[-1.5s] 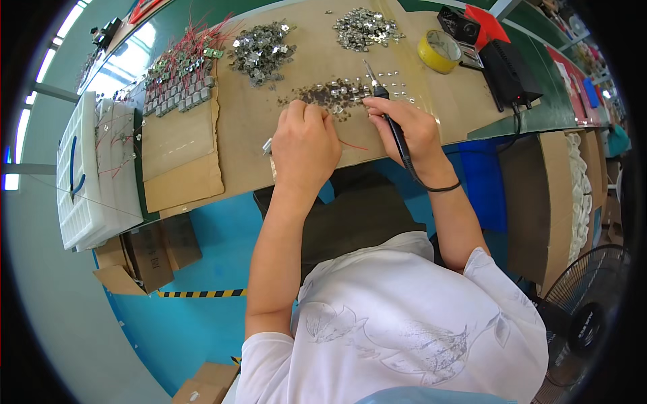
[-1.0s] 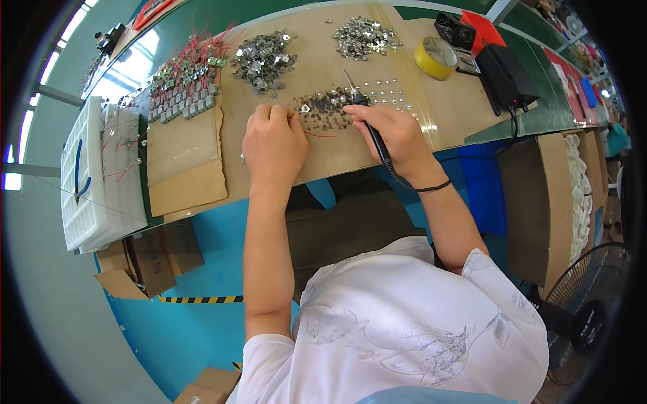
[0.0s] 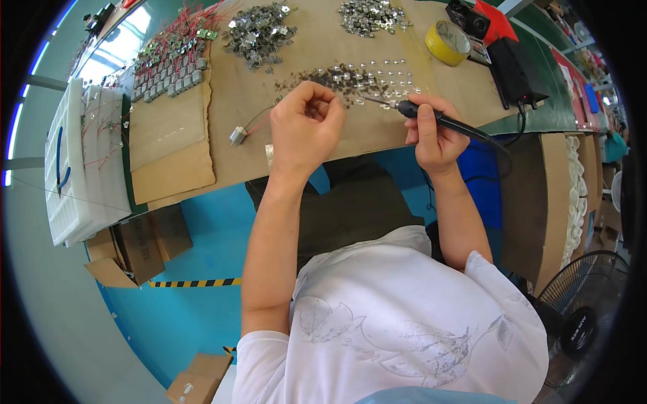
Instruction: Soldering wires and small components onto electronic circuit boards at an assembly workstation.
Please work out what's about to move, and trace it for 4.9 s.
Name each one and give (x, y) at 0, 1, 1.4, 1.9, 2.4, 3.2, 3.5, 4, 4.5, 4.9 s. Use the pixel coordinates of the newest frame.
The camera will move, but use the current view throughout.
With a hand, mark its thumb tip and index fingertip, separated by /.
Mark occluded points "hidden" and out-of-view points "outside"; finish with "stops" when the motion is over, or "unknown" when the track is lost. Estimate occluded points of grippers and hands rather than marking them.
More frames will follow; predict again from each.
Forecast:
black soldering iron: (430, 114) (421, 120) (417, 121) stops
right hand: (416, 108)/(412, 99) (408, 110)/(405, 106) (406, 110)/(401, 106) (407, 109)/(403, 105) stops

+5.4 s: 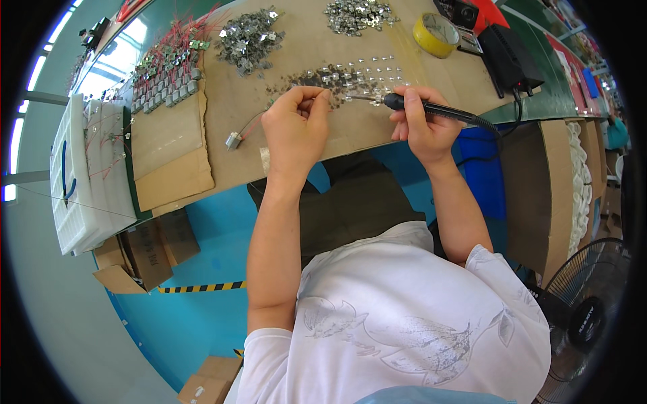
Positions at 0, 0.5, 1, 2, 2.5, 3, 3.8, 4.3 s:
black soldering iron: (416, 105) (409, 102) (416, 108) (408, 112) (408, 113) (409, 112) (416, 107) (456, 67)
left hand: (325, 94)/(323, 92) (311, 115)/(317, 109) (316, 109)/(312, 108) (334, 101)/(330, 100) stops
right hand: (406, 95)/(397, 89) (396, 95)/(390, 89) (403, 98)/(397, 92) (393, 103)/(390, 98) (396, 102)/(391, 97) (395, 102)/(390, 98) (404, 97)/(398, 90) (442, 59)/(442, 39)

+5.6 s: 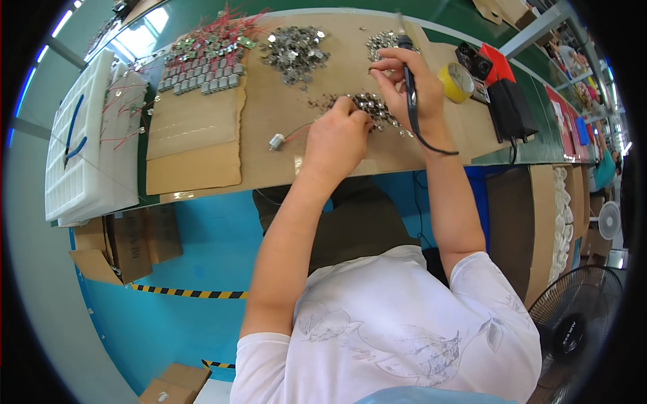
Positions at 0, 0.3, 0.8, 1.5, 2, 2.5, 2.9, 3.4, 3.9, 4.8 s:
black soldering iron: (409, 73) (423, 108) (409, 110) (417, 108) (416, 109) (411, 113) (415, 120) (415, 111) (411, 112) (397, 113)
gray motor with wired circuit board: (277, 141) (274, 142) (272, 143) (294, 131) (162, 76) hidden hidden hidden hidden hidden
left hand: (368, 125)/(366, 123) (365, 126)/(364, 124) (361, 124)/(360, 119) (283, 145)/(276, 145) (174, 68)/(163, 71) (62, 81)/(57, 98) (66, 104)/(62, 113) (108, 34)/(103, 37) (183, 86)/(176, 96) (161, 68)/(146, 76)
right hand: (377, 74)/(383, 51) (393, 105)/(402, 88) (386, 109)/(391, 91) (390, 108)/(396, 93) (391, 105)/(396, 91) (387, 110)/(392, 99) (392, 119)/(394, 110) (389, 110)/(391, 96) (391, 117)/(388, 106) (382, 113)/(379, 98)

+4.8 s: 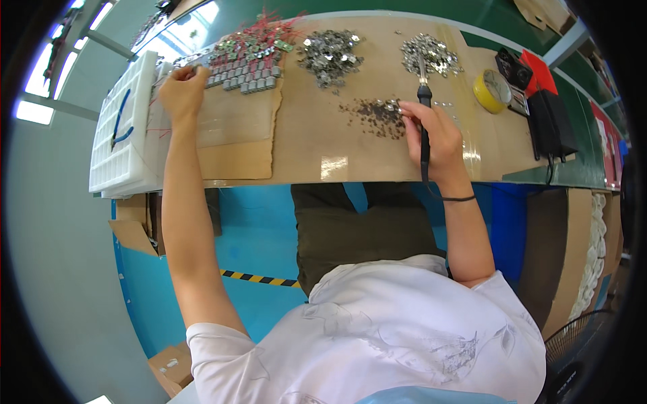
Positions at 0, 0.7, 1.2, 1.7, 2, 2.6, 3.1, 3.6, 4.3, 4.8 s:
black soldering iron: (425, 119) (419, 120) (417, 121) (423, 119) (427, 123) (419, 117) (414, 121) (450, 140) (440, 151) (442, 149)
gray motor with wired circuit board: (199, 72) (338, 144) (342, 151) stops
thin solder wire: hidden hidden (339, 99) (363, 100) (395, 119) (370, 109) (370, 113) (374, 117) stops
left hand: (203, 67)/(190, 73) (341, 145)/(342, 130) (330, 105)/(332, 101) (361, 96)/(355, 101) (393, 122)/(389, 118) (364, 111)/(361, 109) (365, 113)/(360, 114) (368, 118)/(363, 117) stops
right hand: (411, 119)/(406, 103) (406, 125)/(399, 107) (405, 125)/(396, 107) (404, 123)/(399, 105) (405, 125)/(403, 109) (401, 126)/(396, 106) (404, 125)/(393, 108) (439, 139)/(441, 116) (427, 144)/(425, 135) (429, 143)/(428, 133)

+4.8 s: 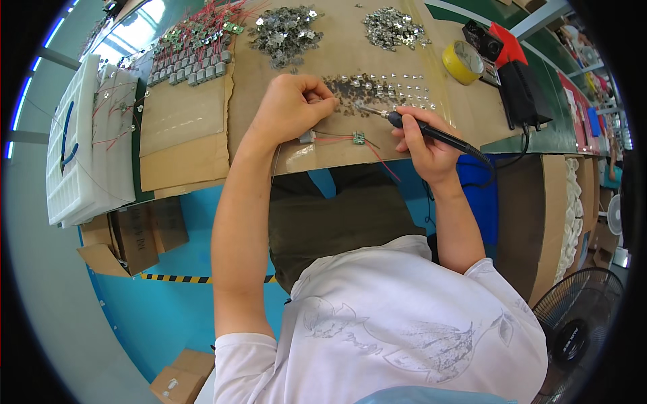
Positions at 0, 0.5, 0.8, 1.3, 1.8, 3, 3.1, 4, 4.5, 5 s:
black soldering iron: (417, 125) (416, 125) (416, 126) (426, 124) (394, 146) (385, 133) (387, 132) (373, 146) (419, 121) (414, 122)
gray motor with wired circuit board: (307, 136) (307, 136) (307, 136) (307, 136) (308, 136) (352, 116) (353, 114) (331, 115) (273, 126) (273, 124)
thin solder wire: (341, 101) (343, 102) (344, 101) (342, 95) (318, 102) hidden hidden hidden hidden hidden
left hand: (331, 103)/(326, 102) (334, 104)/(328, 102) (336, 104)/(331, 100) (336, 98)/(329, 94) (313, 104)/(306, 106) (343, 119)/(349, 107) (344, 123)/(349, 109) (340, 111)/(333, 109) stops
right hand: (402, 120)/(400, 109) (402, 119)/(399, 108) (402, 119)/(399, 108) (411, 121)/(409, 104) (379, 147)/(376, 131) (370, 129)/(371, 113) (372, 130)/(372, 114) (364, 137)/(360, 125) (400, 119)/(403, 100) (399, 118)/(398, 107)

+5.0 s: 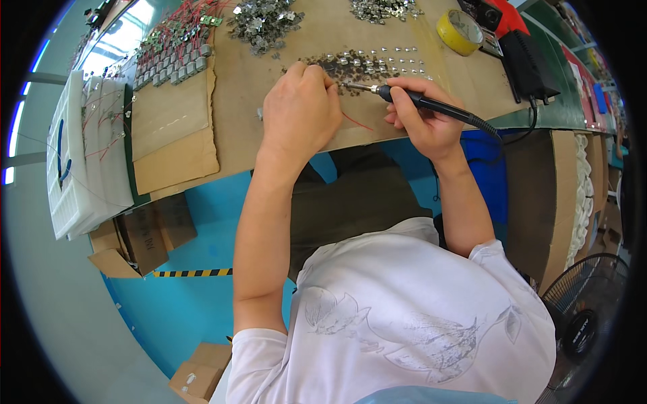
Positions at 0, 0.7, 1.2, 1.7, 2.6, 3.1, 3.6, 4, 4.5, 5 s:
black soldering iron: (408, 98) (407, 98) (408, 99) (415, 96) (355, 62) (381, 88) (383, 81) stops
right hand: (391, 95)/(390, 83) (390, 95)/(388, 84) (391, 94)/(389, 84) (398, 91)/(396, 77) (352, 66)/(335, 51) (377, 87)/(358, 69) (377, 83)/(362, 63) stops

